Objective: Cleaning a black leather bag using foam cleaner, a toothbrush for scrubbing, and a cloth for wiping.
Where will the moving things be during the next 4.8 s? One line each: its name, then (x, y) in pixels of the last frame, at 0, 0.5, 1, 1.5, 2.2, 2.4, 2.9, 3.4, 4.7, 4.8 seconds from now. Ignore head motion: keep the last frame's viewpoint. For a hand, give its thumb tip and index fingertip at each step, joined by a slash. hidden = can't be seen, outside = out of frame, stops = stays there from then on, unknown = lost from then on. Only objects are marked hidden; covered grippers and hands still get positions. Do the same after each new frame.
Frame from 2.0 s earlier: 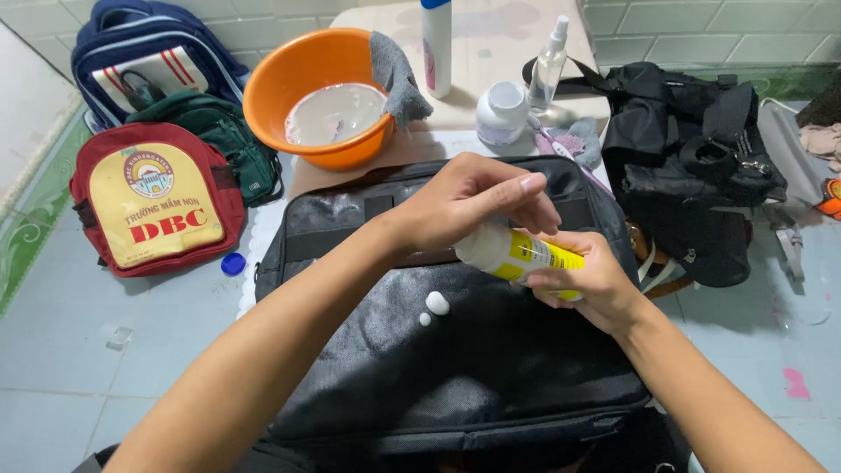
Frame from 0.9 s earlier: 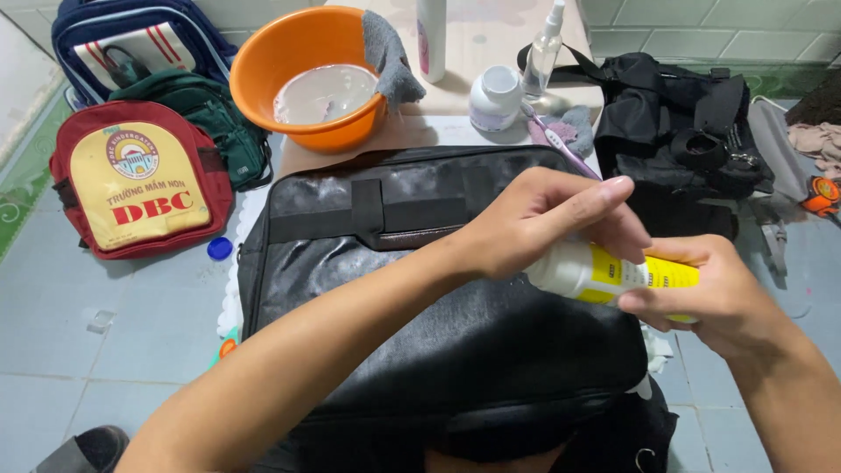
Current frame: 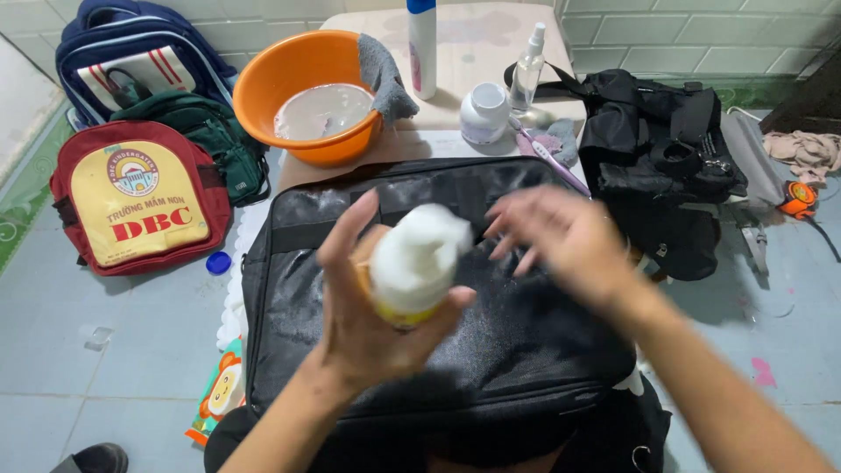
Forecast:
white and yellow foam pump bottle: (411, 279) (288, 265) (270, 302) (301, 266) (310, 225) (314, 226) stops
small pink and gray cloth: (555, 141) (542, 147) (587, 78) (489, 170) (447, 261) (411, 252) (415, 253) (428, 268) (424, 340) (470, 366)
left hand: (462, 287)/(369, 200) (325, 287)/(254, 207) (302, 314)/(265, 249) (336, 258)/(283, 230) (348, 223)/(275, 183) (353, 223)/(279, 182) (354, 227)/(278, 184) stops
right hand: (510, 217)/(494, 215) (556, 160)/(545, 135) (608, 73)/(605, 68) (514, 169)/(516, 166) (464, 274)/(455, 267) (420, 256)/(409, 251) (421, 252)/(419, 254) (448, 276)/(442, 280) (444, 340)/(434, 358) (488, 371)/(478, 388)

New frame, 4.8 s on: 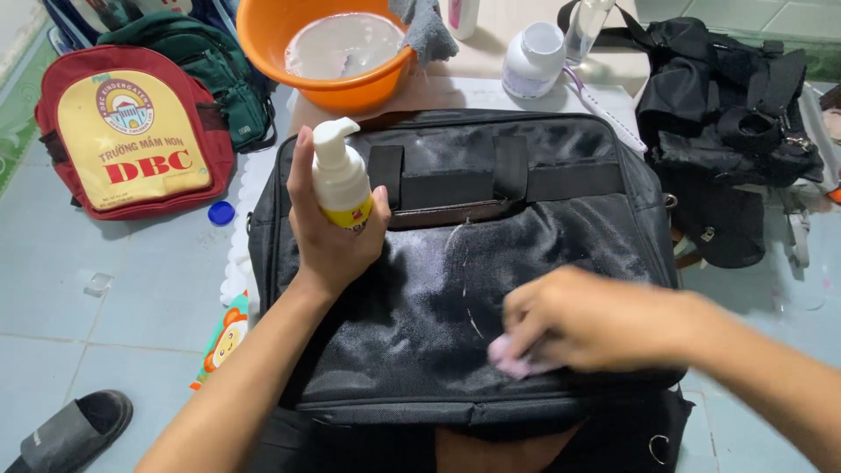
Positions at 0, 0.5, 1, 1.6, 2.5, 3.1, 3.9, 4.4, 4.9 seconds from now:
white and yellow foam pump bottle: (342, 188) (340, 186) (338, 184) (341, 183) (343, 179) (342, 176) (339, 180) (335, 191) (425, 248)
small pink and gray cloth: (518, 357) (471, 339) (489, 299) (477, 208) (501, 324) (474, 117) (352, 43) stops
purple and white toothbrush: (607, 114) (607, 114) (607, 114) (607, 114) (607, 114) (607, 114) (607, 114) (607, 99) (597, 179)
left hand: (381, 192)/(294, 136) (379, 190)/(294, 134) (381, 191)/(293, 135) (382, 191)/(292, 131) (376, 188)/(307, 136) (374, 185)/(305, 132) (376, 187)/(302, 133) (378, 191)/(290, 134) (420, 268)/(486, 203)
right hand: (532, 361)/(521, 380) (492, 337)/(473, 360) (504, 296)/(497, 312) (486, 213)/(486, 220) (506, 311)/(483, 309) (491, 82)/(466, 61) (617, 95)/(624, 62) (635, 123)/(632, 112) (592, 172)/(573, 169)

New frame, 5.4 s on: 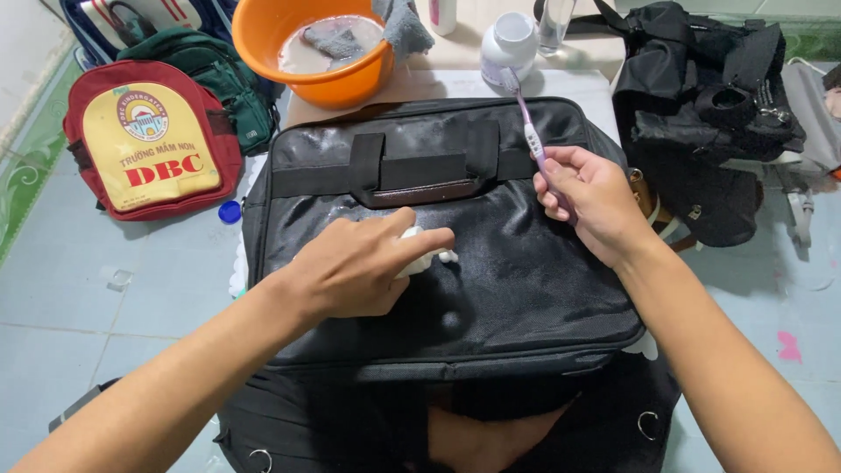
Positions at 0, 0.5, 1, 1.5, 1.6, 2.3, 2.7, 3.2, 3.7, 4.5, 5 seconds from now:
white and yellow foam pump bottle: (407, 255) (358, 191) (323, 170) (326, 166) stops
purple and white toothbrush: (534, 142) (522, 150) (490, 245) (499, 253) (491, 221) (489, 273) (516, 280) (494, 275) (490, 238) (499, 265) (518, 268)
left hand: (393, 270)/(455, 228) (384, 214)/(368, 122) (358, 173)/(303, 125) stops
right hand: (547, 159)/(539, 150) (540, 166)/(530, 161) (536, 264)/(514, 245) (556, 262)/(525, 258) (554, 248)/(518, 229) (552, 286)/(499, 274) (584, 285)/(533, 279) (567, 279)/(503, 280) (555, 262)/(501, 241) (574, 279)/(510, 271) (589, 281)/(537, 266)

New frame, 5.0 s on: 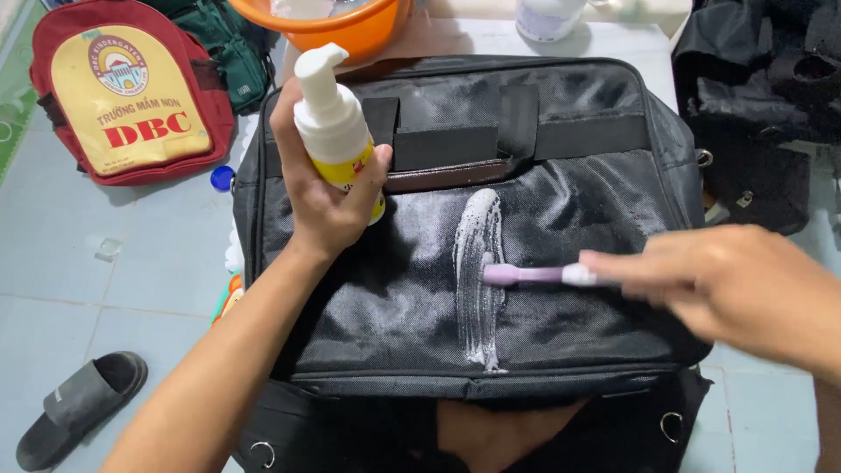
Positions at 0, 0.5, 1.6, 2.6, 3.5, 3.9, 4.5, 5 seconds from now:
purple and white toothbrush: (570, 275) (558, 280) (551, 238) (565, 181) (542, 212) (541, 195) (564, 295) (575, 243)
right hand: (652, 291)/(587, 267) (639, 303)/(568, 265) (613, 255)/(568, 235) (633, 192)/(596, 173) (603, 225)/(563, 213) (607, 217)/(564, 190) (678, 285)/(579, 290) (668, 263)/(591, 237)

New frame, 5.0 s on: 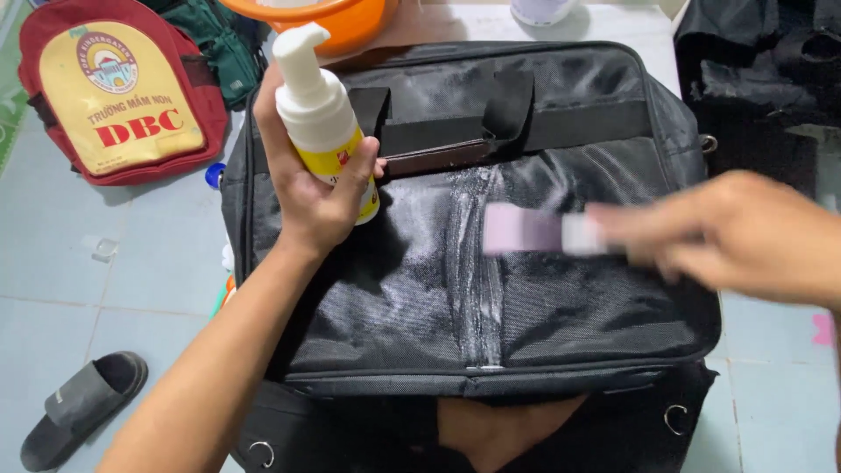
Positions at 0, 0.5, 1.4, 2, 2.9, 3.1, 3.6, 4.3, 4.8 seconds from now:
white and yellow foam pump bottle: (323, 129) (324, 128) (439, 168) (514, 219) (506, 156) (392, 131) (371, 125) (375, 121) (376, 119)
purple and white toothbrush: (576, 233) (555, 205) (713, 125) (725, 174) (711, 229) (656, 255) (627, 297) (583, 205) (589, 263)
left hand: (375, 140)/(288, 68) (376, 140)/(294, 69) (442, 200)/(451, 117) (484, 244)/(599, 188) (475, 219)/(583, 99) (420, 140)/(393, 24) (417, 143)/(356, 64) (422, 144)/(355, 59) (424, 145)/(358, 59)
right hand: (671, 251)/(592, 226) (627, 229)/(581, 210) (755, 179)/(739, 130) (758, 229)/(744, 186) (755, 281)/(744, 237) (711, 293)/(687, 256) (704, 313)/(645, 297) (678, 225)/(605, 201) (679, 263)/(601, 256)

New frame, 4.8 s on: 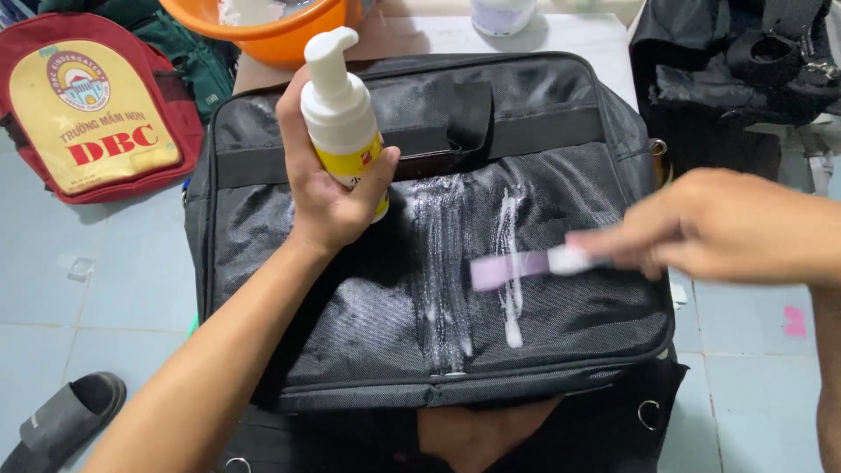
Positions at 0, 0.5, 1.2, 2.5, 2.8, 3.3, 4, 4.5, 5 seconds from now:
purple and white toothbrush: (562, 260) (598, 303) (660, 305) (660, 386) (650, 395) (543, 402) (612, 354) (618, 311) (627, 262)
left hand: (393, 152)/(320, 72) (394, 151)/(322, 70) (393, 149)/(323, 72) (398, 149)/(325, 66) (397, 150)/(325, 67) (403, 149)/(336, 63) (397, 147)/(324, 63) stops
right hand: (647, 257)/(574, 253) (696, 295)/(616, 302) (743, 307)/(682, 295) (698, 415)/(659, 440) (693, 436)/(667, 435) (680, 463)/(686, 432) (643, 421)/(647, 385) (656, 362)/(661, 352) (665, 315)/(661, 287)

